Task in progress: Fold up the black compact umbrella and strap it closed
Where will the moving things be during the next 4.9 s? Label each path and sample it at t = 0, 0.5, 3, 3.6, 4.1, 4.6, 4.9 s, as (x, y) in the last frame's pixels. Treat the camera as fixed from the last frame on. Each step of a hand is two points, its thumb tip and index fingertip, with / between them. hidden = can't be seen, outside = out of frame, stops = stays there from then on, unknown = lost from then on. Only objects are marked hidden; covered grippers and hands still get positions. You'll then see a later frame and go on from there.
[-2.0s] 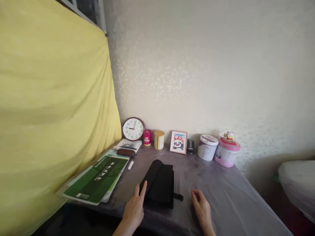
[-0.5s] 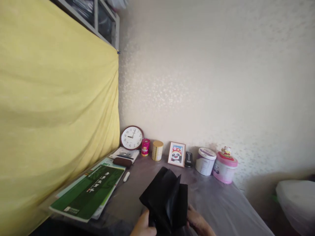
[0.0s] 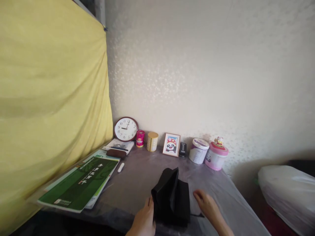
right hand: (193, 193)/(193, 197) (176, 174)/(173, 174) (168, 179)/(166, 177) (191, 197)/(192, 198) (173, 180)/(173, 180) (162, 183)/(165, 178) (160, 183)/(158, 187)

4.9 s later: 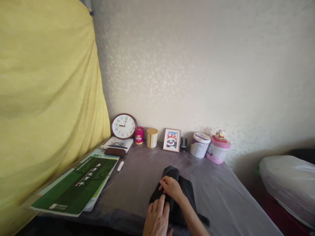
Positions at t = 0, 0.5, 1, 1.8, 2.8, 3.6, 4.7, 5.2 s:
left hand: (166, 230)/(167, 201) (160, 212)/(168, 197) (157, 212)/(164, 195) (159, 223)/(161, 194) (159, 229)/(161, 197) (165, 227)/(166, 196) (157, 227)/(162, 193) (157, 225)/(160, 192)
right hand: (162, 181)/(160, 184) (166, 184)/(161, 184) (180, 168)/(177, 169) (193, 192)/(193, 193) (169, 170)/(169, 172) (160, 178)/(159, 182) (182, 175)/(183, 172) (190, 189)/(190, 191)

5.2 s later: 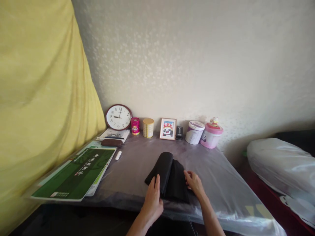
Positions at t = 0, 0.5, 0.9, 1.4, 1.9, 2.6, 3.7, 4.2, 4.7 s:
left hand: (156, 201)/(158, 175) (156, 197)/(155, 174) (155, 199)/(155, 175) (156, 202)/(158, 176) (156, 205)/(159, 181) (160, 202)/(163, 177) (152, 192)/(154, 165) (152, 195)/(154, 171) (155, 201)/(154, 175)
right hand: (185, 171)/(186, 173) (184, 165)/(183, 172) (184, 166)/(184, 170) (178, 157)/(177, 161) (163, 155)/(165, 155) (156, 165)/(154, 167) (182, 160)/(179, 160) (175, 172)/(174, 170) unknown

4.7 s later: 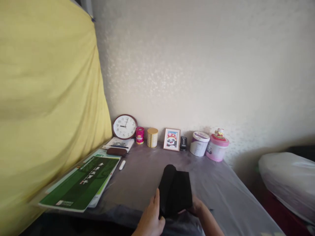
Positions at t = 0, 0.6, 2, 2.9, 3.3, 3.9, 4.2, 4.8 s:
left hand: (158, 219)/(157, 189) (160, 223)/(161, 192) (162, 225)/(166, 197) (160, 221)/(163, 192) (158, 225)/(163, 193) (159, 226)/(161, 194) (159, 225)/(162, 199) (165, 215)/(167, 193)

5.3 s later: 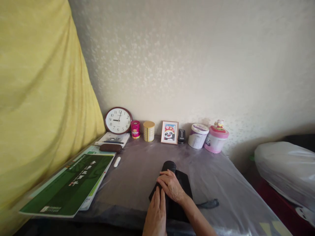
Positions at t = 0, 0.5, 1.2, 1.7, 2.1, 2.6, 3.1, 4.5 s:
black compact umbrella: (170, 190) (173, 191) (170, 192) (169, 191) (168, 190) (168, 191) (167, 190) (163, 185)
left hand: (156, 228)/(163, 191) (156, 226)/(162, 191) (156, 224)/(161, 191) (155, 227)/(160, 192) (155, 223)/(159, 195) (161, 218)/(163, 197) (154, 215)/(163, 191) (150, 211)/(151, 182)
right hand: (160, 180)/(156, 184) (177, 163)/(176, 161) (185, 186)/(185, 184) (169, 173)/(168, 171) (163, 174)/(165, 170) (159, 178)/(158, 182) (161, 180)/(157, 181) (164, 200)/(165, 196)

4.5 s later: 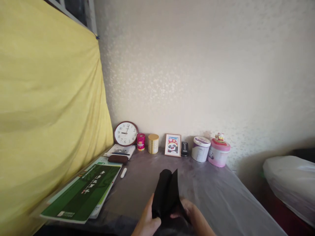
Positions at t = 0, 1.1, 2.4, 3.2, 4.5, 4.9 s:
black compact umbrella: (166, 195) (172, 200) (170, 199) (173, 202) (169, 199) (168, 199)
left hand: (154, 221)/(155, 193) (159, 232)/(162, 199) (163, 227)/(163, 204) (161, 228)/(162, 199) (155, 230)/(158, 199) (155, 229)/(155, 197)
right hand: (167, 210)/(168, 207) (180, 191)/(181, 192) (160, 191)/(157, 194) (178, 173)/(176, 172) unknown

